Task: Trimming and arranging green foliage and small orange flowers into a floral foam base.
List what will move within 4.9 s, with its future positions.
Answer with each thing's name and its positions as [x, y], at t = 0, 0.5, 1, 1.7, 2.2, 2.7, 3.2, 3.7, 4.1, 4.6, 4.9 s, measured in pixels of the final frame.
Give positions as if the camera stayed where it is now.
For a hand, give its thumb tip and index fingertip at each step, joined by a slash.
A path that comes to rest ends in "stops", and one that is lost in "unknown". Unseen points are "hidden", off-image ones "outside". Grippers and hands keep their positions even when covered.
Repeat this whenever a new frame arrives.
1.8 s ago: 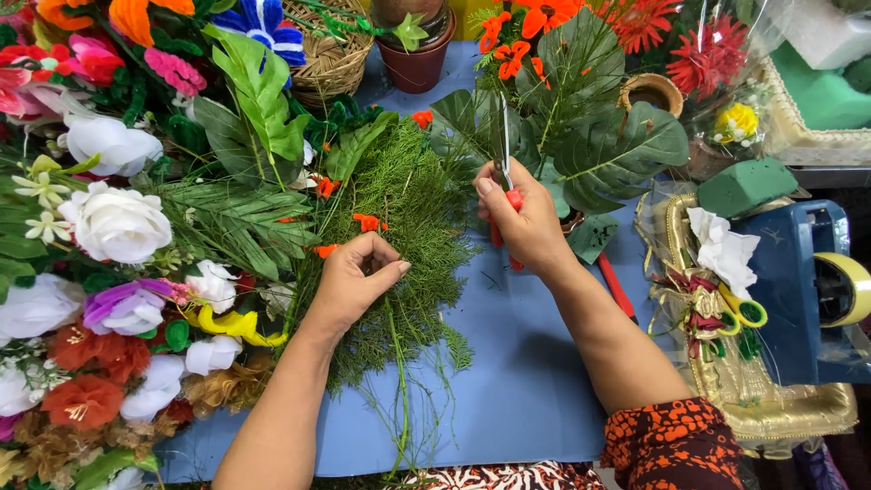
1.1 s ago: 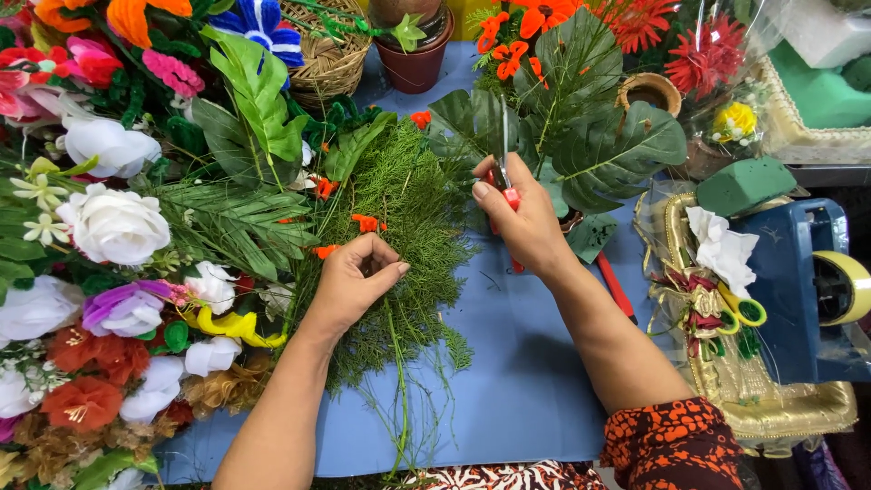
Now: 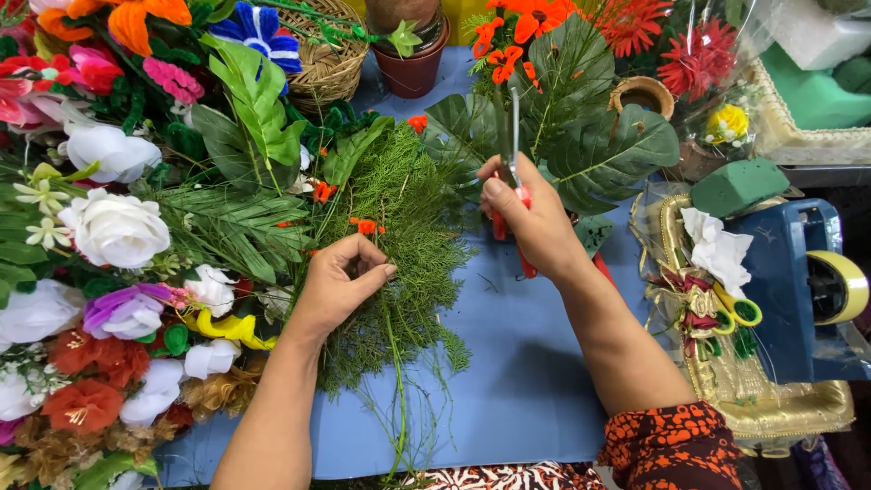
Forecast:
right hand: [488, 179]/[480, 175] [490, 178]/[486, 189] [503, 165]/[493, 179] [487, 191]/[487, 178] [483, 184]/[492, 171] [489, 181]/[489, 181] [493, 174]/[493, 182] [491, 176]/[486, 172] [488, 181]/[480, 177] [478, 190]/[479, 179] [487, 181]/[481, 180]

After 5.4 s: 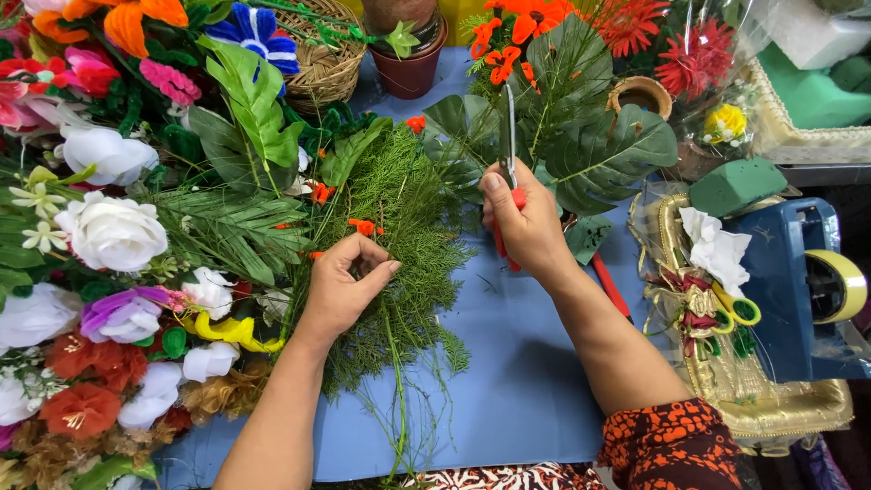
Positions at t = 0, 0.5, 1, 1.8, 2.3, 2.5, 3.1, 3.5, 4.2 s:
red-handled pruning shears: [513, 188] [514, 187] [538, 172] [439, 272] [440, 274] [440, 278] [491, 290] [495, 293] [504, 304]
wispy green fern sprig: [363, 189] [364, 190] [360, 186] [344, 163] [342, 161] [345, 159] [379, 162] [411, 171] [446, 197]
left hand: [396, 264]/[388, 260] [396, 265]/[388, 260] [394, 262]/[386, 260] [384, 250]/[377, 252] [378, 245]/[372, 244] [379, 249]/[374, 247] [397, 258]/[394, 258] [413, 268]/[408, 270] [423, 284]/[423, 284]
right hand: [491, 174]/[481, 189] [491, 175]/[482, 181] [523, 159]/[501, 172] [430, 302]/[444, 266] [435, 305]/[452, 270] [433, 310]/[448, 273] [478, 317]/[491, 269] [480, 324]/[495, 275] [471, 239]/[459, 212]

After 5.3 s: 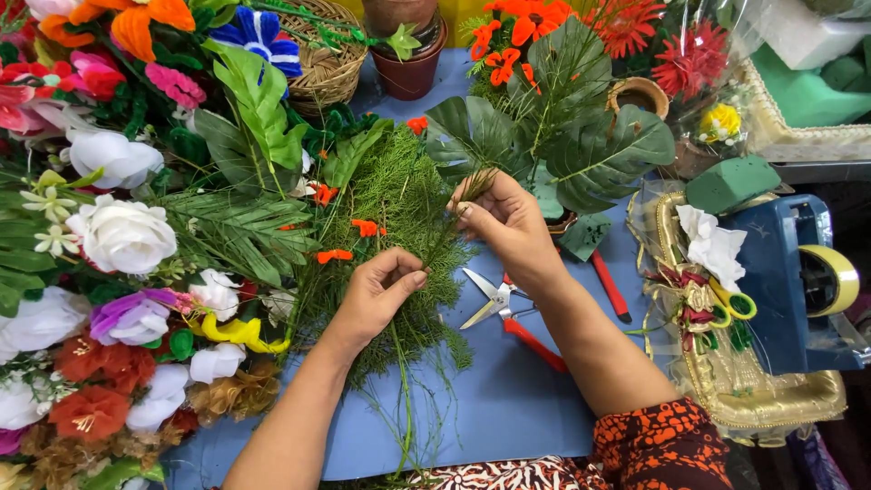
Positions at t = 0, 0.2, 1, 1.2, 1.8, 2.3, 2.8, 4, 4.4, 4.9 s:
wispy green fern sprig: [475, 188] [478, 185] [490, 185] [491, 183] [488, 185] [429, 178] [424, 174] [473, 222] [473, 221] [487, 215]
left hand: [423, 274]/[423, 271] [423, 275]/[425, 271] [424, 274]/[422, 269] [420, 270]/[418, 267] [418, 268]/[417, 264] [411, 261]/[409, 258] [419, 265]/[421, 258] [438, 284]/[440, 280] [441, 286]/[439, 283] [445, 291]/[445, 285]
right hand: [457, 206]/[455, 191] [457, 205]/[458, 194] [479, 186]/[483, 184] [482, 184]/[486, 183] [499, 173]/[501, 173] [467, 263]/[463, 247] [491, 329]/[484, 294] [467, 275]/[462, 259] [445, 285]/[446, 275] [441, 284]/[446, 281]

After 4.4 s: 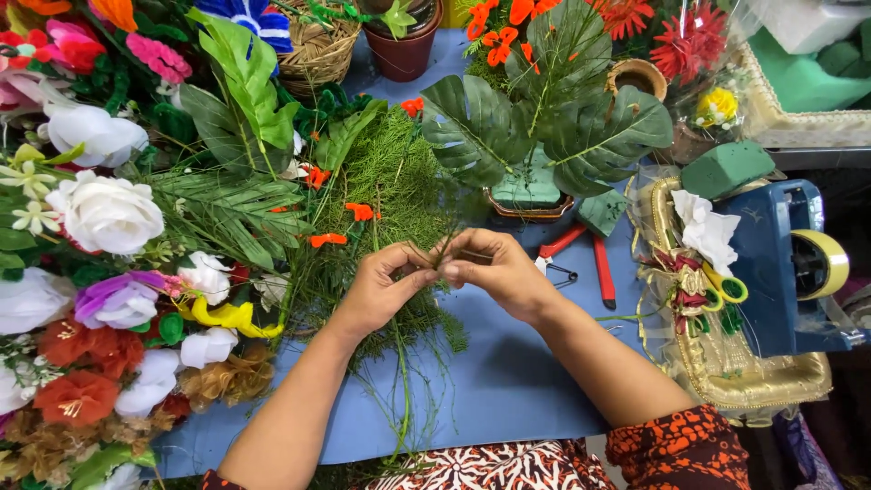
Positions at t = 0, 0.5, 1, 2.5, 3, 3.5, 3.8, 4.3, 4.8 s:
wispy green fern sprig: [471, 204] [484, 198] [638, 128] [620, 115] [613, 111] [605, 113] [600, 110] [605, 110] [605, 116]
right hand: [443, 269]/[444, 260] [439, 268]/[444, 265] [558, 179]/[557, 173] [548, 157]/[546, 154] [548, 161]/[546, 160] [548, 160]/[548, 161] [547, 159]/[545, 162] [545, 161]/[545, 169] [543, 162]/[544, 171]

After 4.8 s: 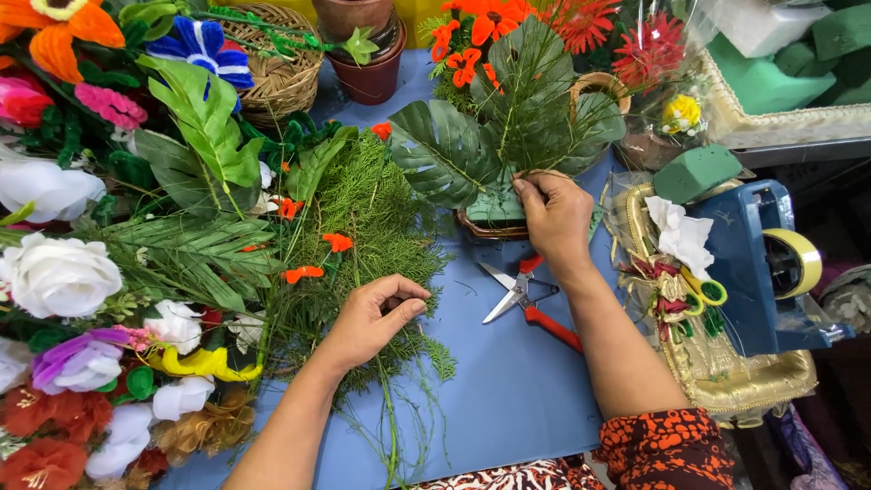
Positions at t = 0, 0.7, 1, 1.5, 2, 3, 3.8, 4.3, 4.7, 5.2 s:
long thin green stem: [384, 380] [384, 380] [384, 380] [384, 380] [384, 380] [384, 380] [393, 338] [420, 326] stops
small dark green foliage tuft: hidden hidden hidden hidden hidden hidden hidden [293, 310] [302, 309] [312, 304]
left hand: [422, 301]/[426, 298] [422, 299]/[427, 296] [421, 300]/[427, 296] [422, 300]/[427, 296] [422, 300]/[427, 296] [418, 305]/[426, 293] [234, 273]/[254, 263] [304, 341]/[259, 339] [292, 340]/[284, 323] [352, 322]/[349, 304]
right hand: [516, 179]/[518, 188] [518, 179]/[522, 185] [516, 183]/[522, 189] [516, 184]/[524, 193] [516, 186]/[525, 193] [453, 261]/[459, 263] [394, 364]/[392, 342] [414, 320]/[408, 318] stops

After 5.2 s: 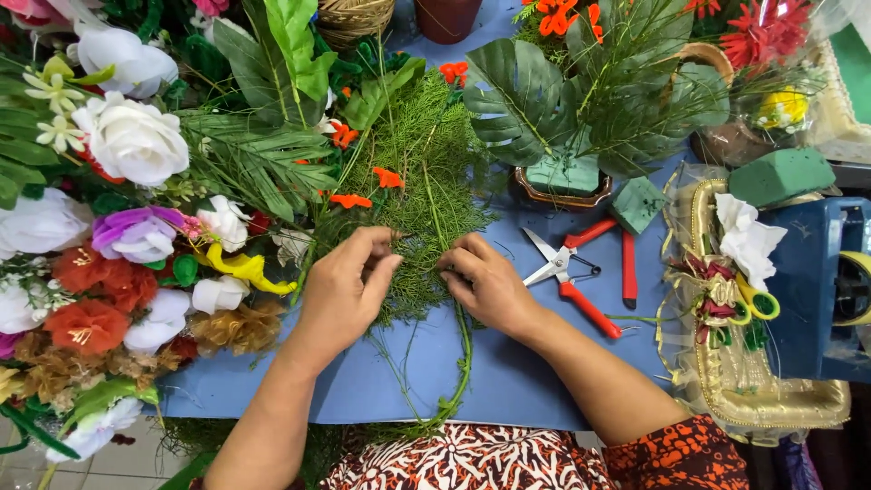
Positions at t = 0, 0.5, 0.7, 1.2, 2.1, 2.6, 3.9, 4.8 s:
long thin green stem: [452, 279] [452, 277] [453, 277] [452, 274] [466, 273] [421, 227] [377, 243] [330, 257]
small dark green foliage tuft: [357, 231] [336, 237] [331, 230] [294, 173] [351, 233] hidden hidden hidden
left hand: [394, 257]/[394, 238] [327, 246]/[303, 225] [342, 246]/[332, 216] [341, 211]/[330, 182] [460, 270]/[455, 272] [395, 197]/[393, 201] [383, 225]/[385, 180] [335, 220]/[303, 160]
right hand: [446, 268]/[442, 267] [446, 271]/[442, 266] [447, 269]/[441, 266] [450, 267]/[448, 254] [465, 239]/[455, 229] [475, 243]/[458, 225] [415, 320]/[404, 292] [416, 299]/[417, 262]

